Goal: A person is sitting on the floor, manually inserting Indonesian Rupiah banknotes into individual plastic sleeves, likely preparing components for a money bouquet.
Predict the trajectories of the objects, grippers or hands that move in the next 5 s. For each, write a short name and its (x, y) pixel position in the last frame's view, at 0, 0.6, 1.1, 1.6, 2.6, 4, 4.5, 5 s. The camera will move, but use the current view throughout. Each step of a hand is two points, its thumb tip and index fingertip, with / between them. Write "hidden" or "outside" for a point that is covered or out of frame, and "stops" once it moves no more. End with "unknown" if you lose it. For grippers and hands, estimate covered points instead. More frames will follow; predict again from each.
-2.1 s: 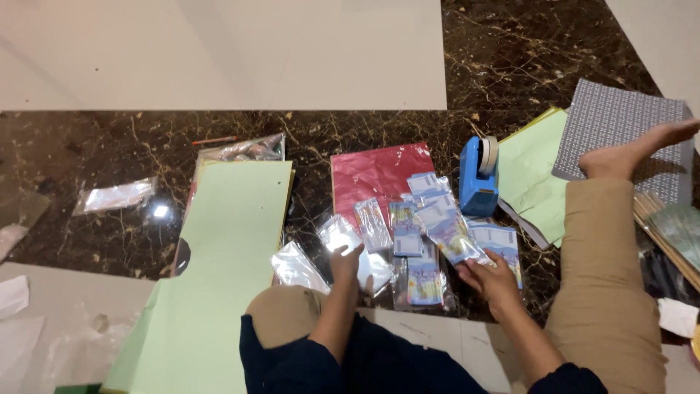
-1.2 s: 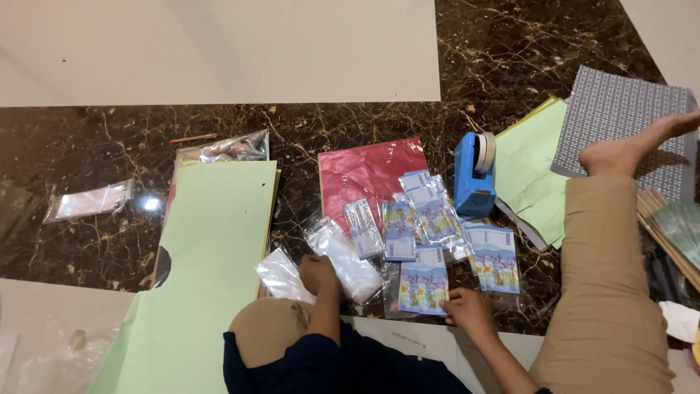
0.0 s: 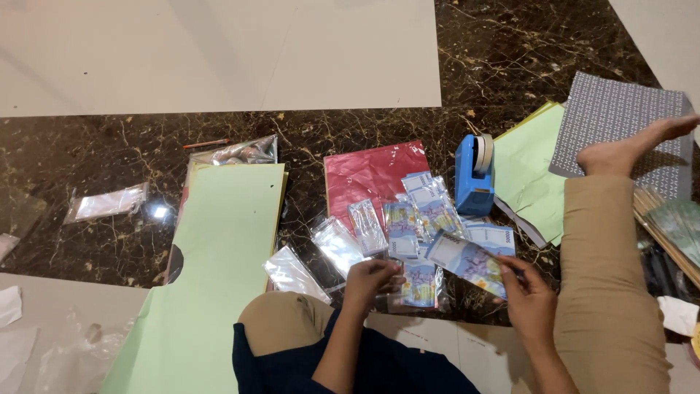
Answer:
blue rupiah banknote: (469, 264) (455, 274) (454, 288) (453, 295) (437, 308) (440, 283) (430, 281) (423, 275)
clear plastic sleeve: (386, 274) (394, 293) (392, 298) (394, 303) (411, 310) (426, 277) stops
left hand: (395, 267)/(396, 268) (411, 286)/(409, 283) (409, 287)/(411, 281) (412, 293)/(410, 289) (418, 299)/(417, 296) (406, 275)/(397, 251) (402, 273)/(391, 249) (404, 276)/(397, 259)
right hand: (503, 273)/(503, 256) (485, 278)/(480, 262) (487, 287)/(479, 270) (482, 290)/(473, 278) (458, 296)/(450, 286) (454, 289)/(456, 283) (451, 295)/(452, 277) (449, 296)/(451, 283)

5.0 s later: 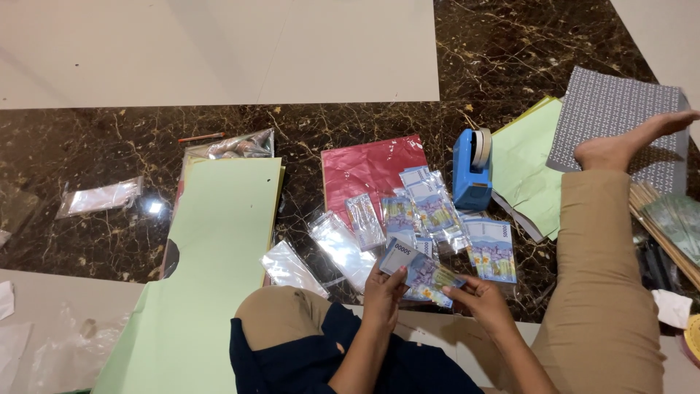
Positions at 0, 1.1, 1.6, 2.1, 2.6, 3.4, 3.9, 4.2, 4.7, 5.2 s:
blue rupiah banknote: (422, 270) (415, 268) (403, 268) (430, 208) stops
clear plastic sleeve: (420, 269) (415, 268) (404, 268) (433, 213) stops
blue rupiah banknote: hidden hidden hidden (415, 274) (408, 274) (473, 262) (464, 266) (456, 274) (454, 286) (452, 281)
clear plastic sleeve: hidden hidden hidden (346, 252) (342, 254) (373, 266) (394, 291) stops
left hand: (403, 271)/(396, 255) (413, 276)/(409, 265) (403, 279)/(397, 267) (345, 256)/(326, 263) (327, 264)/(317, 268) (390, 268)/(392, 258) (413, 285)/(408, 282) (414, 285)/(410, 281) (415, 296)/(413, 292) (414, 284)/(412, 284)
right hand: (447, 292)/(449, 279) (450, 289)/(451, 278) (450, 280)/(445, 264) (461, 264)/(488, 248) (412, 297)/(429, 287) (506, 272)/(506, 259) (498, 277)/(498, 259) (496, 283)/(488, 265) (487, 286)/(481, 269) (485, 285)/(478, 268)

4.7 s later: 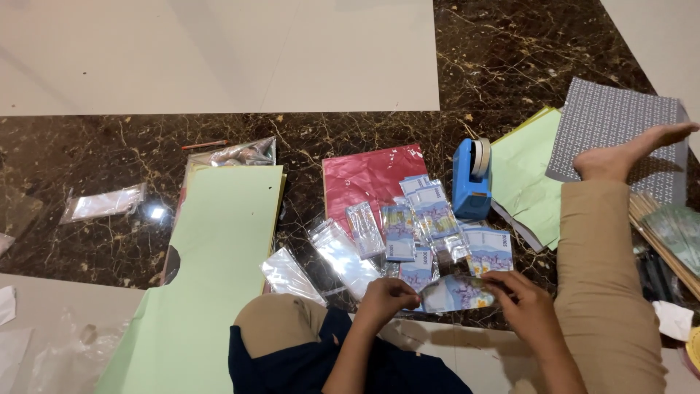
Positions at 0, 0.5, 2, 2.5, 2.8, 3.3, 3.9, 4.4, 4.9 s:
blue rupiah banknote: (457, 293) (455, 288) (448, 307) (447, 279) (427, 279) (419, 277) (414, 275) stops
clear plastic sleeve: (398, 301) (399, 298) (425, 305) (437, 273) (421, 275) (417, 276) stops
left hand: (418, 303)/(416, 299) (417, 291)/(415, 290) (415, 299)/(412, 278) (425, 281)/(420, 267) (404, 277)/(395, 264) (406, 279)/(400, 266) (409, 280)/(402, 267) (413, 282)/(408, 271) (420, 285)/(415, 275)
right hand: (490, 293)/(484, 276) (489, 292)/(482, 275) (465, 305)/(461, 291) (466, 285)/(468, 276) (443, 298)/(448, 283) (440, 299)/(443, 287) (439, 298)/(440, 288) (444, 299)/(444, 290) (443, 296)/(447, 291)

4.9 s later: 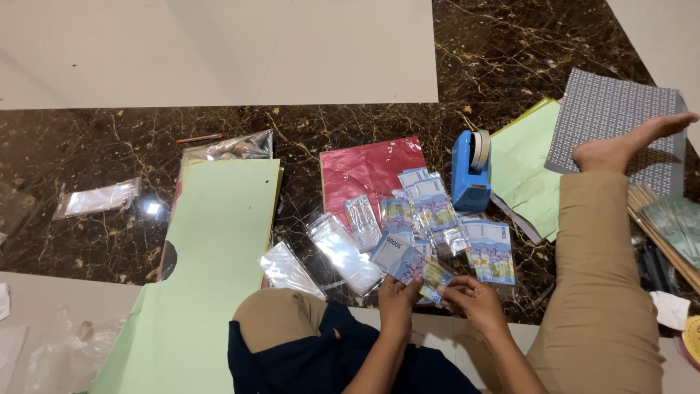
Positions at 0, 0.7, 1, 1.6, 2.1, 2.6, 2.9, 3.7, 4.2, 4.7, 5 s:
blue rupiah banknote: (412, 268) (412, 268) (406, 270) (431, 210) stops
clear plastic sleeve: (412, 268) (412, 268) (406, 270) (433, 214) stops
blue rupiah banknote: hidden hidden hidden (412, 277) (420, 272) (470, 259) (461, 256) (462, 276) (459, 280) (448, 296) (438, 302)
clear plastic sleeve: hidden hidden hidden (343, 253) (342, 255) (358, 258) (381, 272) (394, 285) (393, 290) (399, 301) (412, 305)
left hand: (419, 280)/(414, 270) (420, 283)/(414, 271) (410, 282)/(404, 274) (346, 258)/(328, 268) (336, 270)/(329, 270) (361, 250)/(368, 242) (393, 267)/(393, 266) (411, 288)/(408, 278) (413, 288)/(411, 289) (417, 301)/(418, 298) (419, 300)/(418, 294)
right hand: (442, 291)/(446, 286) (444, 290)/(443, 284) (440, 284)/(442, 275) (441, 282)/(451, 280) (430, 302)/(434, 297) (503, 273)/(502, 261) (495, 269)/(498, 253) (508, 284)/(494, 261) (501, 284)/(489, 260) (483, 291)/(468, 273) (470, 298)/(455, 282)

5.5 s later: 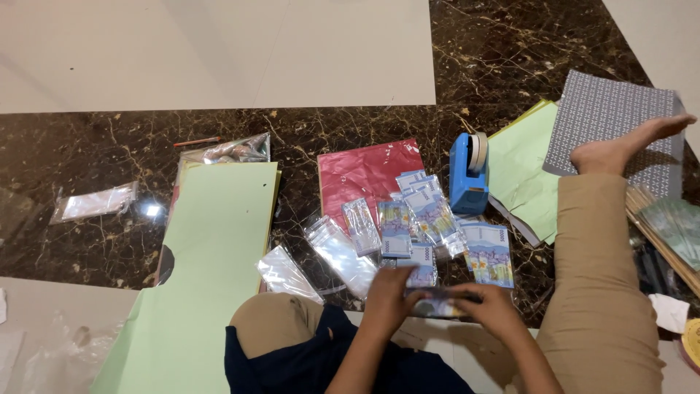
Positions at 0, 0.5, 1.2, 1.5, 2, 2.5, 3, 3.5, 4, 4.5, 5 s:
blue rupiah banknote: (435, 303) (441, 272) (416, 281) (410, 280) (404, 275) (403, 270) (402, 270) (400, 271) (430, 211) stops
clear plastic sleeve: (418, 303) (427, 266) (411, 278) (408, 279) (404, 275) (403, 270) (402, 270) (400, 271) (432, 215) stops
blue rupiah banknote: hidden hidden hidden hidden hidden hidden hidden hidden (410, 279) (432, 275) (472, 260)
clear plastic sleeve: hidden hidden hidden hidden hidden hidden hidden hidden (339, 255) (341, 259) (373, 272)
left hand: (425, 294)/(419, 265) (419, 276)/(407, 253) (387, 267)/(380, 250) (391, 267)/(388, 255) (395, 268)/(393, 257) (400, 270)/(399, 263) (402, 273)/(401, 263) (396, 267)/(399, 266) (342, 257)/(316, 267) (327, 271)/(328, 269) (382, 269)/(383, 262)
right hand: (455, 306)/(450, 292) (457, 286)/(462, 275) (436, 300)/(436, 276) (435, 298)/(436, 287) (438, 298)/(435, 288) (438, 296)/(437, 287) (434, 296)/(435, 293) (432, 295)/(441, 271) (424, 294)/(440, 290) (442, 301)/(451, 300) (510, 267)/(509, 262)

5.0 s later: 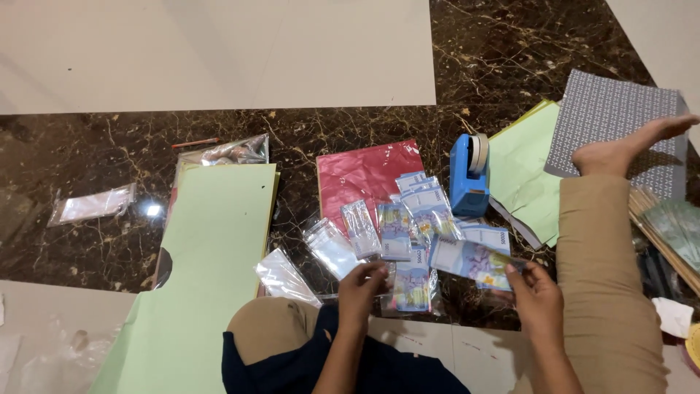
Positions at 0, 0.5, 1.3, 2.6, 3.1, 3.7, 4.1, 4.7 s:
blue rupiah banknote: (474, 264) (458, 264) (455, 281) (451, 292) (441, 298) (435, 304) (436, 296) (426, 287)
clear plastic sleeve: (374, 276) (391, 288) (390, 293) (392, 299) (402, 304) (412, 306) (417, 291) (414, 282)
left hand: (383, 273)/(384, 266) (404, 282)/(400, 272) (406, 287)/(403, 284) (413, 287)/(411, 276) (412, 288)/(411, 279) (415, 291)/(415, 282) (425, 277)/(404, 254) (397, 276)/(370, 248)
right hand: (512, 271)/(512, 266) (493, 274)/(495, 260) (494, 285)/(484, 270) (488, 290)/(482, 276) (470, 299)/(464, 285) (452, 307)/(451, 291) (448, 297)/(448, 280) (438, 297)/(443, 280)

